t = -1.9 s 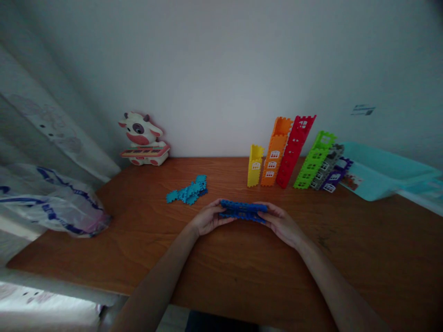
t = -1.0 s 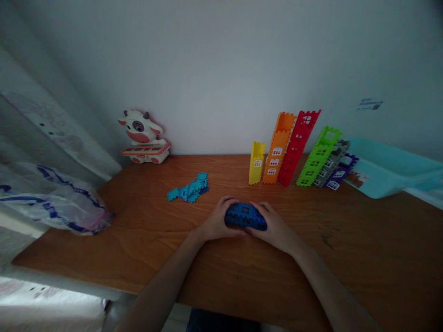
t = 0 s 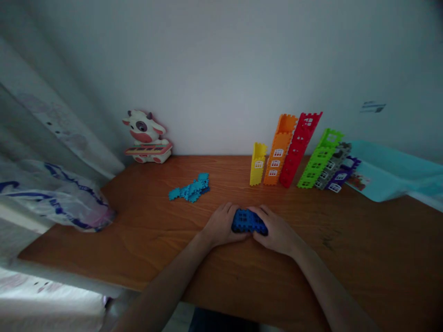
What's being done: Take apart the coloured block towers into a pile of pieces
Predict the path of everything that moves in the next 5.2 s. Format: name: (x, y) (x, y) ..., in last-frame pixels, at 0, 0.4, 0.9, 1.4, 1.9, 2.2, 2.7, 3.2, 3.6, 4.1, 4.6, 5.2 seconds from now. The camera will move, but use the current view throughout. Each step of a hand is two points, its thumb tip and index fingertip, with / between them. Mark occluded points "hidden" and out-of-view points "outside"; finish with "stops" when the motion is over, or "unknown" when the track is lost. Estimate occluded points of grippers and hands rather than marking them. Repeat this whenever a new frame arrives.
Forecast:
dark blue block tower pieces: (248, 222) (244, 215) (244, 214) (244, 217) (247, 219) (250, 217) (250, 219) (245, 214) (249, 224) (247, 225) (262, 214) (248, 224)
left hand: (249, 233)/(244, 212) (232, 221)/(240, 205) (229, 221)/(239, 205) (232, 222)/(236, 212) (236, 229)/(240, 218) (231, 223)/(235, 214) (242, 228)/(248, 204) (236, 223)/(246, 204) (242, 232)/(248, 208) (239, 230)/(247, 211) (235, 200)/(231, 205) (249, 215)/(252, 217)
right hand: (256, 230)/(246, 208) (253, 225)/(243, 201) (253, 225)/(243, 203) (254, 224)/(246, 206) (253, 229)/(248, 212) (260, 224)/(254, 212) (257, 223)/(254, 211) (254, 212)/(253, 204) (241, 237)/(243, 204) (246, 235)/(242, 215) (254, 220)/(256, 204) (238, 236)/(240, 210)

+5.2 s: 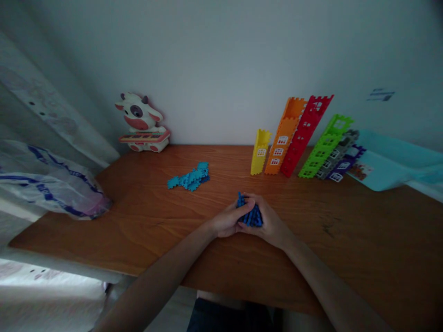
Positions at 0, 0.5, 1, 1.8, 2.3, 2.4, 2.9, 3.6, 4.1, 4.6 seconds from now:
dark blue block tower pieces: (251, 212) (252, 217) (247, 210) (187, 176) (185, 179) (182, 181) stops
yellow block tower: (260, 152) (260, 152) (260, 152) (260, 152) (260, 152) (260, 152) (260, 152) (258, 153) (251, 179) (252, 186)
left hand: (254, 202)/(254, 205) (252, 199)/(257, 209) (259, 217)/(256, 204) (196, 176)/(183, 165) (195, 176)/(194, 171) (209, 185)/(212, 179) (241, 191)/(242, 185) (256, 170)/(249, 164) (240, 194)/(234, 183) (236, 185)/(221, 180)
right hand: (241, 223)/(243, 198) (241, 228)/(245, 203) (240, 229)/(247, 189) (246, 216)/(250, 189) (250, 209)/(249, 190) (253, 204)/(252, 190) (264, 196)/(262, 190) (266, 197)/(263, 190) (277, 187)/(285, 178) (280, 183)/(281, 192)

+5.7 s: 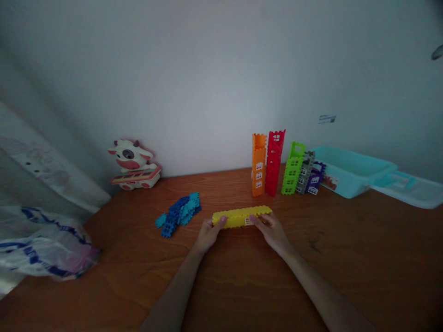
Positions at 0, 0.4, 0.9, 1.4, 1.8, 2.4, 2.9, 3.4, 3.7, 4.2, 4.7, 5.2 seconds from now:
left hand: (226, 216)/(231, 220) (226, 218)/(232, 223) (228, 219)/(232, 217) (228, 216)/(230, 216) (228, 215)/(230, 214) (227, 215)/(233, 214) (230, 217)/(235, 215) (229, 217)/(232, 214) (228, 215)/(234, 217) (228, 215)/(231, 215) (237, 228)/(237, 226) (241, 235)/(245, 232)
right hand: (251, 214)/(251, 222) (251, 216)/(252, 224) (252, 214)/(253, 219) (249, 217)/(252, 221) (250, 218)/(251, 222) (253, 216)/(253, 215) (249, 221)/(248, 219) (247, 225)/(246, 223) (249, 221)/(246, 218) (250, 218)/(247, 215) (249, 217)/(249, 217) (242, 232)/(243, 212)

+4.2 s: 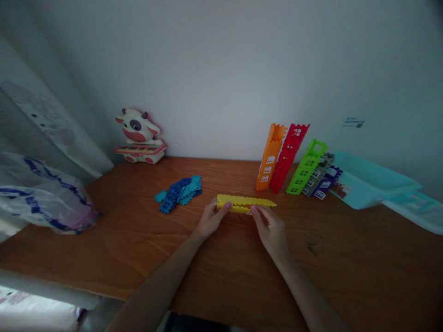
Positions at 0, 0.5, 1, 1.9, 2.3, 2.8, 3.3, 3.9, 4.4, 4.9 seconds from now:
yellow block tower: (244, 204) (246, 204) (249, 211) (250, 209) (247, 210) (246, 212) (246, 203) (243, 207) (240, 208) (243, 215)
left hand: (230, 204)/(233, 205) (238, 218)/(238, 216) (240, 225)/(244, 223) (235, 223)/(237, 225) (234, 226)/(237, 216) (230, 225)/(242, 214) (232, 222)/(242, 212) (233, 219)/(238, 204) (233, 209)/(229, 209) (229, 216)/(230, 201)
right hand: (253, 210)/(249, 207) (252, 210)/(251, 209) (243, 223)/(247, 203) (239, 227)/(248, 206) (239, 232)/(242, 213) (238, 233)/(239, 207) (240, 228)/(240, 202) (249, 216)/(247, 201) (253, 209)/(253, 206) (255, 213)/(257, 199)

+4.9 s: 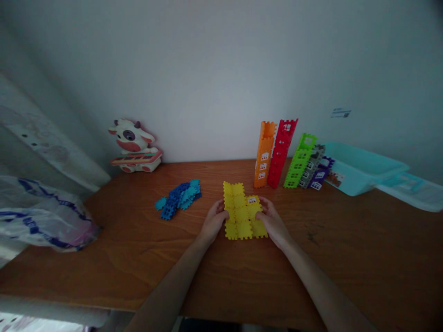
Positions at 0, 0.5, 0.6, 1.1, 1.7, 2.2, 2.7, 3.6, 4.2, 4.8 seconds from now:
yellow block tower: (243, 213) (242, 215) (243, 215) (242, 215) (240, 216) (235, 218) (240, 225) (247, 219) (241, 217) (241, 220)
left hand: (230, 216)/(229, 201) (232, 204)/(235, 206) (232, 204)/(235, 206) (225, 199)/(241, 202) (225, 198)/(247, 203) (226, 199)/(248, 209) (245, 215)/(247, 213) (251, 233)/(250, 232) (226, 225)/(234, 212) (232, 229)/(239, 218)
right hand: (254, 210)/(255, 196) (248, 208)/(246, 207) (249, 208)/(247, 205) (249, 209)/(247, 205) (248, 207)/(243, 197) (240, 214)/(249, 195) (247, 205)/(243, 213) (250, 206)/(244, 203) (254, 221)/(242, 206) (248, 229)/(240, 214)

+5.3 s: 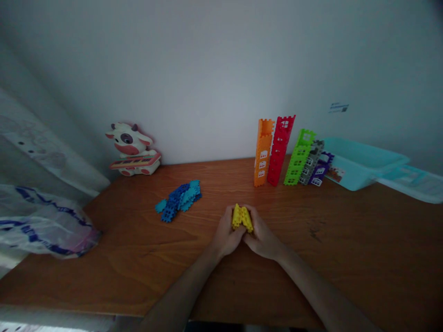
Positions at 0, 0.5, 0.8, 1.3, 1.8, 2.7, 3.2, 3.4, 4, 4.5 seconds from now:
left hand: (242, 227)/(242, 212) (249, 219)/(244, 208) (249, 228)/(248, 213) (251, 238)/(238, 200) (234, 222)/(241, 208) (234, 225)/(243, 208) (242, 233)/(242, 206) (236, 229)/(240, 205) (240, 226)/(242, 214) (239, 223)/(241, 220)
right hand: (245, 232)/(240, 208) (239, 239)/(241, 200) (236, 237)/(237, 202) (249, 226)/(246, 211) (254, 217)/(245, 197) (250, 229)/(240, 205) (251, 230)/(240, 202) (251, 229)/(241, 201) (246, 224)/(240, 213) (245, 225)/(243, 220)

